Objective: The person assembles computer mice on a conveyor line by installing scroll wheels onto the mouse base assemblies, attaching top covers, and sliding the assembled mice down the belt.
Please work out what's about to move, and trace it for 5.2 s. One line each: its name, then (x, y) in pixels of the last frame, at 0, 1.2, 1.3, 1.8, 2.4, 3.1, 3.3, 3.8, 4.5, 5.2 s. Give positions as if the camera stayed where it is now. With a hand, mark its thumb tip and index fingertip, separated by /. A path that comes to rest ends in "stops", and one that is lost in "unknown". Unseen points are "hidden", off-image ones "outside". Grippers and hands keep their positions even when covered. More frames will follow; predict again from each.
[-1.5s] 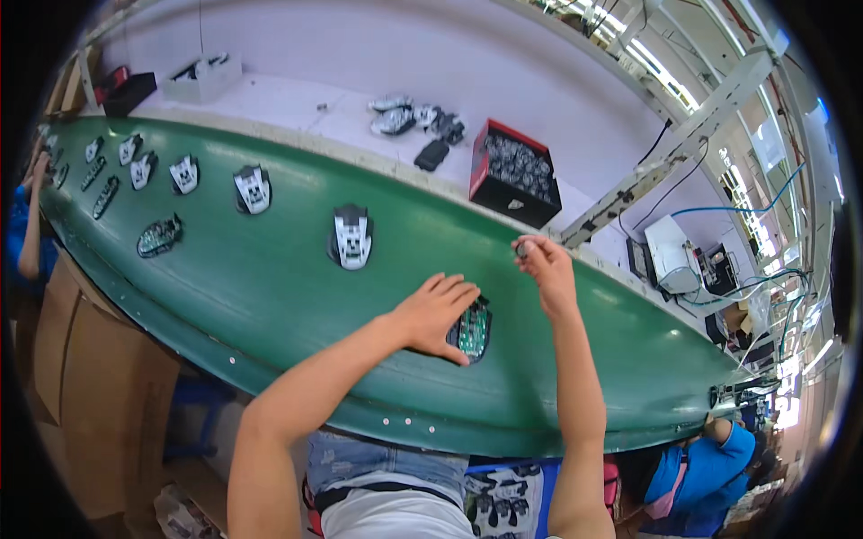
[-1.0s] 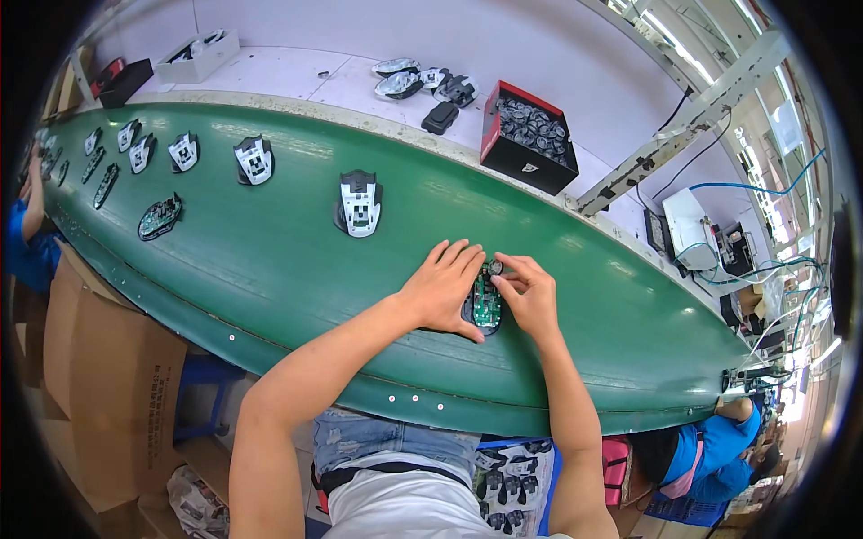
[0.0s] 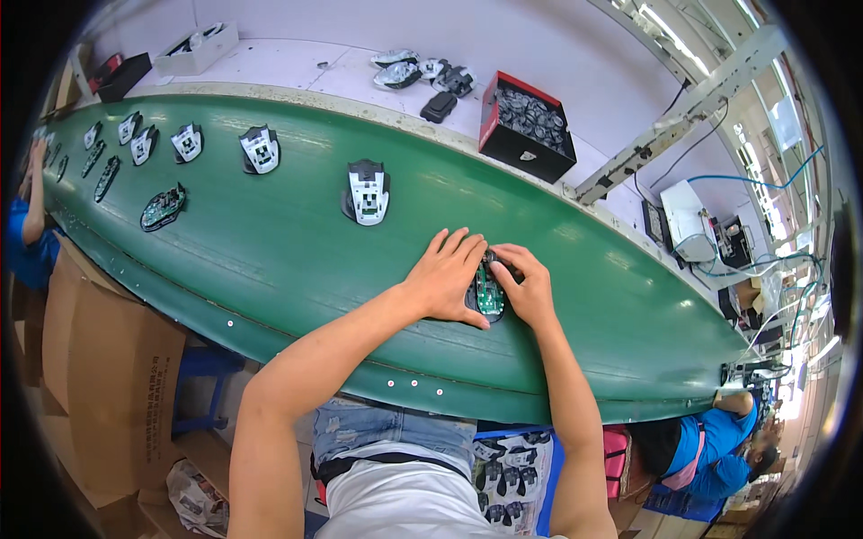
mouse base with green circuit board: (488, 288) (491, 286) (494, 284) (497, 273) (508, 294) (512, 290) (513, 292) (558, 303) (572, 316) (572, 316)
black and silver mouse top cover: (365, 193) (499, 275) (502, 266) (499, 263) (508, 286) (516, 282) (517, 286) (561, 292) (576, 312) (576, 312)
black and silver mouse top cover: (259, 150) (259, 150) (259, 150) (259, 150) (259, 150) (259, 150) (259, 150) (259, 150) (437, 217) (480, 262)
left hand: (484, 325)/(481, 242) (466, 256)/(470, 223) (469, 258)/(470, 227) (477, 248)/(475, 227) (485, 255)/(479, 235) (484, 255)/(480, 237) (488, 255)/(482, 238) (477, 256)/(473, 235) (456, 242)/(455, 207) (295, 185)/(271, 155)
right hand: (493, 269)/(495, 241) (498, 273)/(498, 242) (490, 272)/(491, 242) (508, 251)/(509, 235) (508, 248)/(509, 228) (530, 227)/(532, 210) (512, 239)/(524, 213) (559, 290)/(568, 267) (527, 128)/(531, 117) (538, 127)/(543, 125)

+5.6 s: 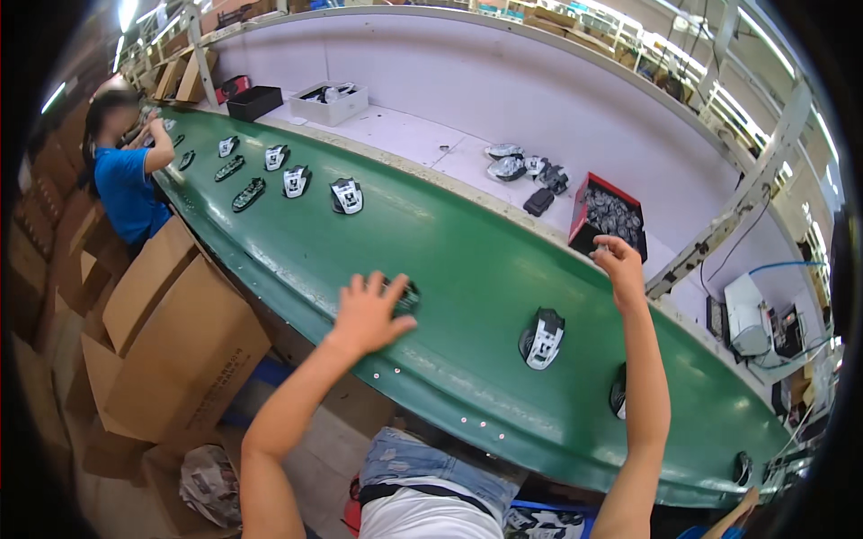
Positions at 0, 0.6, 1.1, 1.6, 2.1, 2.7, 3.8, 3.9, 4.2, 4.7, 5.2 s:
mouse base with green circuit board: (398, 296) (511, 382) (515, 359) (504, 353) (502, 353) (507, 359) (528, 360) (528, 360) (533, 364) (535, 364) (532, 356)
black and silver mouse top cover: (542, 338) (542, 338) (542, 338) (542, 338) (542, 338) (542, 338) (553, 352) (537, 354) (565, 367) (562, 363) (555, 366)
small scroll wheel: (600, 248) (545, 384) (541, 369) (531, 339) (520, 337) (525, 341) hidden hidden hidden hidden hidden
left hand: (405, 320)/(401, 278) (484, 416)/(514, 360) (515, 351)/(519, 313) (492, 361)/(512, 305) (492, 378)/(519, 324) (499, 380)/(524, 324) (500, 320)/(494, 300) (502, 320)/(499, 302) (527, 331)/(538, 320) (533, 340)/(534, 335) (532, 324)/(529, 321)
right hand: (598, 253)/(595, 241) (543, 385)/(533, 369) (540, 379)/(538, 355) (530, 349)/(536, 330) (520, 346)/(528, 331) (525, 349)/(531, 338) (548, 361)/(551, 334) (531, 365)/(533, 341) (561, 376)/(567, 351) (557, 375)/(563, 354) (550, 373)/(561, 351)

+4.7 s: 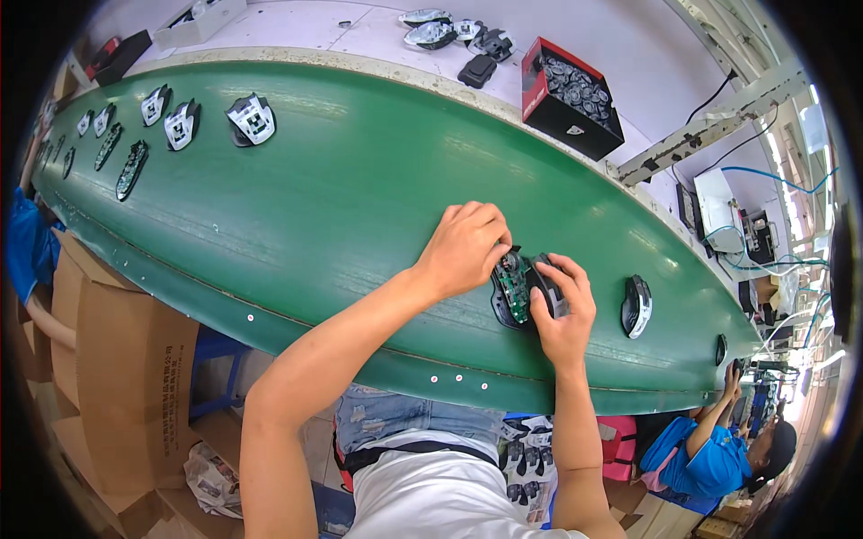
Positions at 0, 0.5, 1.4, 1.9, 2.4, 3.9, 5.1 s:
mouse base with green circuit board: (511, 288) (508, 283) (519, 291) (519, 289) (523, 281) (534, 299) (545, 302)
black and silver mouse top cover: (546, 286) (536, 288) (543, 288) (526, 281) (528, 274) (539, 291) (554, 293)
left hand: (501, 252)/(501, 246) (498, 234)/(494, 230) (513, 251)/(512, 246) (478, 222)/(472, 218) (488, 231)/(482, 227) (496, 252)/(490, 250) (495, 242)/(489, 240)
right hand: (537, 294)/(542, 268) (528, 291)/(538, 263) (537, 287)/(544, 262) (515, 283)/(522, 257) (526, 270)/(527, 259) (550, 251)/(550, 223) (587, 246)/(590, 213)

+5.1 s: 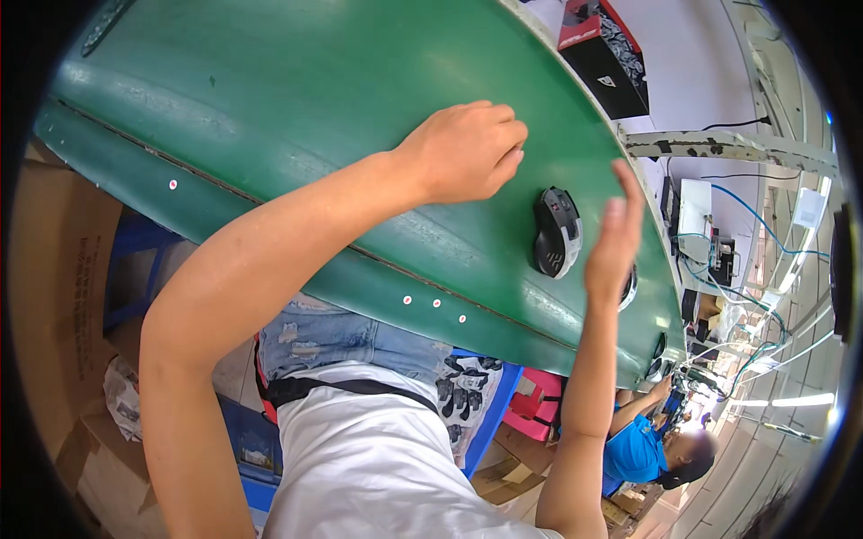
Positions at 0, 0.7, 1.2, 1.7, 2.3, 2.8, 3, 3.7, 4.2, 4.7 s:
mouse base with green circuit board: (552, 239) (560, 239) (558, 237) (555, 243) (559, 249) (598, 256) (593, 254) (628, 288) stops
black and silver mouse top cover: (558, 232) (566, 228) (564, 231) (562, 234) (561, 242) (601, 251) (596, 249) (631, 287) stops
black and silver mouse top cover: outside outside outside outside outside outside outside (496, 90) (510, 116) (529, 145)
small scroll wheel: hidden hidden hidden hidden hidden hidden hidden hidden (602, 42) (537, 156)
left hand: (512, 154)/(504, 150) (516, 159)/(506, 155) (512, 161)/(502, 159) (515, 163)/(505, 160) (515, 157)/(506, 152) (493, 158)/(490, 153) (462, 58)/(465, 42) (465, 128)/(493, 76) (465, 162)/(500, 87) (473, 189)/(510, 110)
right hand: (612, 194)/(619, 164) (557, 225)/(575, 191) (554, 227)/(576, 193) (579, 226)/(581, 198) (571, 207)/(568, 183) (585, 244)/(602, 228) (584, 247)/(603, 233) (611, 90)/(619, 81) (601, 43)/(605, 40) (547, 149)/(526, 137)

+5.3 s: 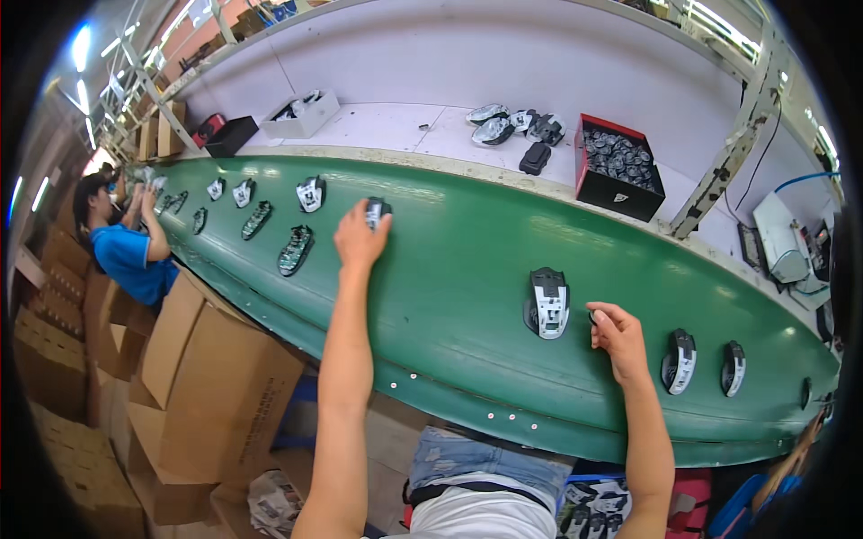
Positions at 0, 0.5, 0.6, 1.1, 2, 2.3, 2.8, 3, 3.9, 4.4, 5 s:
black and silver mouse top cover: (547, 302) (547, 302) (547, 302) (547, 302) (547, 302) (547, 302) (547, 302) (570, 318) (598, 377) (617, 378) (617, 382)
mouse base with green circuit board: (295, 249) (298, 243) (303, 252) (538, 378) (586, 378) (592, 379) (596, 379) (596, 379) (600, 390) (617, 391) (620, 394)
small scroll wheel: (595, 317) (583, 309) (581, 305) (586, 320) (595, 350) (596, 351) (599, 354) (599, 354) hidden hidden hidden
black and silver mouse top cover: (375, 213) (459, 251) stops
left hand: (390, 218)/(365, 199) (305, 250)/(286, 230) (310, 265)/(298, 244) (520, 392)/(529, 354) (571, 409)/(584, 339) (576, 404)/(587, 340) (584, 382)/(587, 327) (550, 311)/(551, 279) (541, 312)/(544, 290) (547, 317)/(551, 296) (550, 322)/(553, 302)
right hand: (597, 314)/(589, 307) (583, 309)/(580, 302) (584, 306)/(581, 297) (581, 334)/(586, 309) (596, 361)/(601, 343) (600, 360)/(602, 342) (608, 352)/(617, 306) (571, 300)/(586, 262) (599, 356)/(605, 335) (615, 388)/(622, 341) (625, 360)/(625, 335)

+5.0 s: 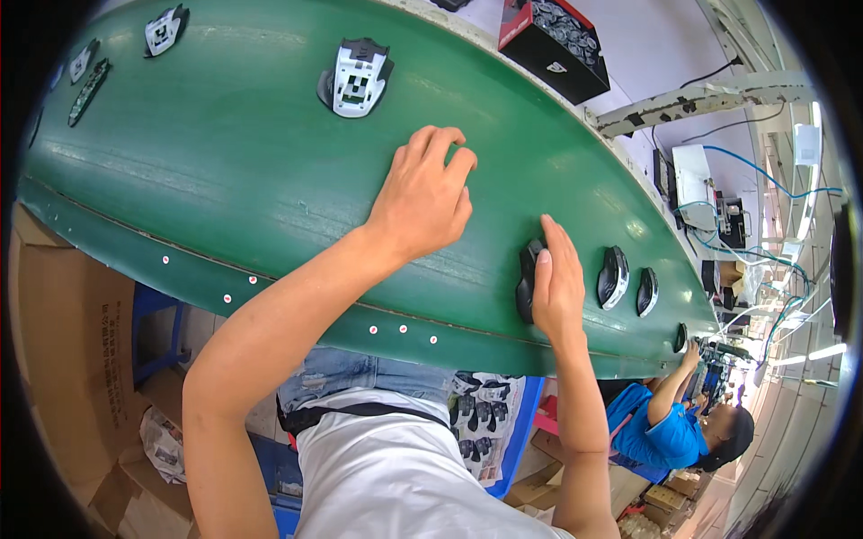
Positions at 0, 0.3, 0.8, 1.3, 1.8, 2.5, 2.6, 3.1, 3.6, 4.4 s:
black and silver mouse top cover: (533, 276) (536, 273) (570, 242) (583, 267) stops
mouse base with green circuit board: (527, 287) (528, 283) (562, 249) (577, 271) stops
black and silver mouse top cover: (357, 78) (357, 78) (366, 82) (437, 165) (449, 169) stops
mouse base with green circuit board: (89, 92) (89, 92) (89, 92) (89, 92) (89, 92) (102, 80) (101, 87) (224, 153) (472, 278) (513, 265)
small scroll wheel: hidden hidden hidden hidden hidden (584, 148) (578, 203) (531, 232) (513, 231) (522, 236)
left hand: (456, 190)/(466, 166) (450, 182)/(461, 160) (367, 87)/(354, 45) (445, 161)/(420, 115) (447, 121)/(417, 112) (148, 70)/(122, 50) (127, 91)/(105, 81) (260, 179)/(211, 159) (442, 303)/(422, 250) (484, 308)/(480, 247)
right hand: (547, 252)/(545, 223) (548, 258)/(545, 234) (563, 241)/(583, 219) (532, 46)/(538, 27) (542, 45)/(554, 41) (590, 139)/(582, 136) (584, 195)/(574, 192) (528, 245)/(527, 220) (508, 241)/(510, 216) (517, 248)/(530, 229)

